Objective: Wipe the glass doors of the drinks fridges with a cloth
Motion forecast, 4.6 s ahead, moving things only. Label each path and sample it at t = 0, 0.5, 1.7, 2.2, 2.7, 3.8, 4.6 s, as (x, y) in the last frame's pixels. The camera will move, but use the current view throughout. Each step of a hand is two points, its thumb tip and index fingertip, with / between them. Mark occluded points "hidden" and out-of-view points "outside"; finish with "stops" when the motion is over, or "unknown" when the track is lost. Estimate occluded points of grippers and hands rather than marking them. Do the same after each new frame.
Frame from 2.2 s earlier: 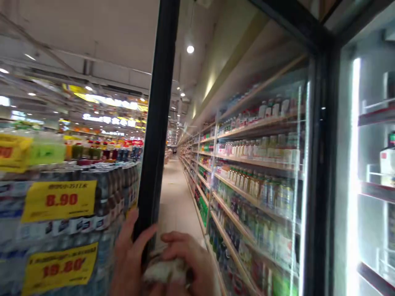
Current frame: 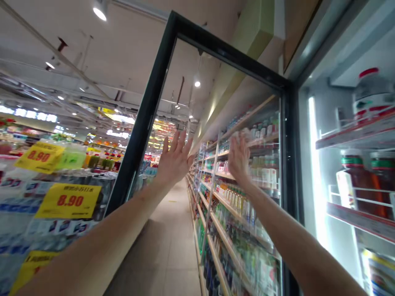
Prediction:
white patterned cloth: (244, 138) (214, 152) (252, 159) (231, 164) (250, 157) (162, 144) (189, 165)
black-framed glass fridge door: (210, 214) (210, 214) (210, 214) (210, 214) (210, 214) (210, 214) (209, 233)
left hand: (193, 155)/(193, 139) (190, 157)/(191, 142) (185, 165)/(188, 152) (181, 173)/(183, 159) (181, 173)/(183, 160) (177, 158)/(180, 149) (190, 180)/(195, 168)
right hand: (232, 154)/(232, 142) (221, 166)/(215, 155) (241, 171)/(239, 158) (234, 169)/(230, 158) (247, 167)/(248, 153) (225, 189)/(232, 174) (225, 191)/(230, 176)

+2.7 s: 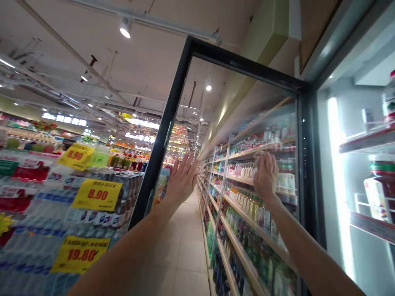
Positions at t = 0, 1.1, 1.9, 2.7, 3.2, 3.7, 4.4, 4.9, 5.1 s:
white patterned cloth: (264, 159) (179, 145) (203, 165) (217, 200) (186, 202) (244, 169) (237, 177) (236, 186) (287, 185)
black-framed glass fridge door: (223, 222) (223, 222) (223, 229) (222, 226) (222, 226) (223, 222) (221, 219) (223, 217) (221, 214)
left hand: (195, 173)/(198, 161) (192, 158)/(195, 149) (204, 179)/(208, 168) (198, 213)/(197, 202) (183, 192)/(192, 193) (181, 191)/(184, 172) (188, 187)/(186, 169) stops
right hand: (260, 169)/(261, 155) (238, 190)/(244, 175) (237, 191)/(242, 178) (235, 179)/(235, 177) (188, 205)/(184, 200) (234, 181)/(235, 165) (243, 188)/(241, 172) (243, 194)/(239, 179) (271, 188)/(277, 175)

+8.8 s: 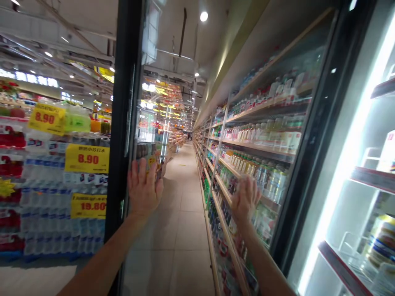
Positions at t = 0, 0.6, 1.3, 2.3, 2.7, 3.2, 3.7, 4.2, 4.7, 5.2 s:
white patterned cloth: (248, 185) (271, 190) (249, 173) (243, 143) (226, 148) (247, 149) (247, 142) (258, 122) (270, 112) (257, 110)
black-framed glass fridge door: (207, 173) (205, 174) (201, 179) (201, 180) (197, 182) (204, 181) (204, 175) (203, 182) stops
left hand: (161, 179)/(155, 162) (162, 181)/(156, 163) (162, 179)/(156, 163) (161, 180)/(155, 164) (164, 177)/(160, 161) (190, 168)/(187, 149) (190, 166)/(187, 149) (189, 167)/(186, 149) (187, 126)/(183, 106) (186, 128)/(182, 108)
right hand: (236, 194)/(242, 180) (254, 191)/(263, 178) (236, 180)/(240, 166) (226, 156)/(232, 140) (212, 161)/(214, 143) (239, 158)/(242, 141) (249, 150)/(250, 132) (247, 132)/(248, 116) (255, 122)/(262, 106) (244, 121)/(248, 105)

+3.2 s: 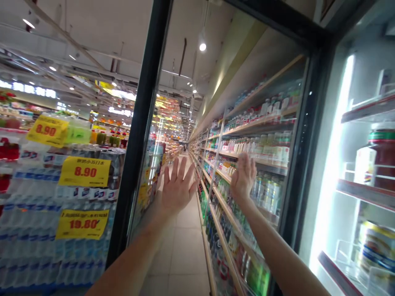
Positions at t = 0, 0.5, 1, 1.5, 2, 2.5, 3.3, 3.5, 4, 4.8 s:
white patterned cloth: (246, 163) (246, 157) (254, 140) (264, 132) (253, 130) (253, 126) (258, 130) (247, 129) (248, 119) (225, 131)
left hand: (196, 181)/(194, 164) (196, 180)/(193, 164) (195, 180)/(193, 163) (194, 144)/(191, 127) stops
right hand: (239, 171)/(242, 156) (248, 163)/(248, 148) (246, 148)/(245, 134) (252, 140)/(257, 126) (242, 138)/(245, 125) (246, 135)/(248, 121) (246, 140)/(249, 127) (236, 140)/(235, 126) (233, 129)/(234, 115) (225, 141)/(222, 127)

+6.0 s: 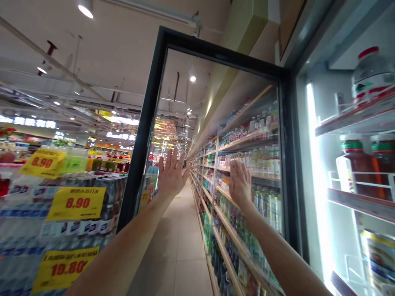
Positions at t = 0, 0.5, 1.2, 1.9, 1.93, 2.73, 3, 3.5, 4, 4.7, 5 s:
white patterned cloth: (238, 167) (235, 164) (245, 174) (226, 178) (225, 179) (205, 168) (214, 141) (181, 126) (203, 154) (215, 176) (231, 178)
left hand: (187, 168)/(184, 153) (188, 168)/(185, 154) (208, 186)/(207, 169) (206, 185)/(207, 169) (206, 185)/(207, 169) (173, 177)/(175, 162) (167, 182)/(171, 166) (160, 172)/(157, 152) (161, 179)/(160, 160) (181, 202)/(183, 184) (181, 202)/(183, 184)
right hand: (232, 178)/(231, 164) (228, 175)/(229, 160) (244, 184)/(245, 169) (228, 185)/(228, 170) (227, 186)/(226, 172) (203, 180)/(200, 165) (205, 156)/(203, 142) (178, 141)/(172, 129) (195, 173)/(188, 162) (204, 196)/(202, 180) (221, 189)/(221, 174)

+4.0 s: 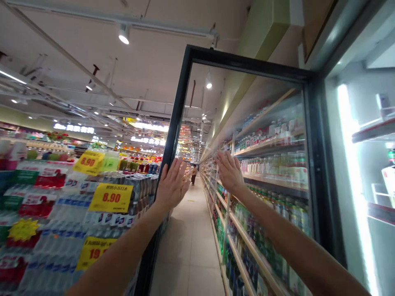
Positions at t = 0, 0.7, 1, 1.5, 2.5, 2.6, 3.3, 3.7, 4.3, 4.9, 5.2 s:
white patterned cloth: (225, 160) (236, 182) (253, 185) (272, 183) (253, 189) (277, 186) (281, 182) (286, 178) (292, 175) (250, 162) (271, 155)
left hand: (188, 181)/(188, 164) (204, 205)/(206, 187) (204, 204)/(206, 187) (215, 199)/(214, 182) stops
right hand: (217, 177)/(210, 166) (226, 200)/(224, 184) (242, 195)/(242, 180) (255, 191)/(259, 176) (253, 199)/(250, 183) (263, 193)/(266, 178) (265, 188)/(268, 173) (270, 183)/(276, 170) (280, 175)/(287, 164) (250, 170)/(246, 157) (258, 164)/(259, 150)

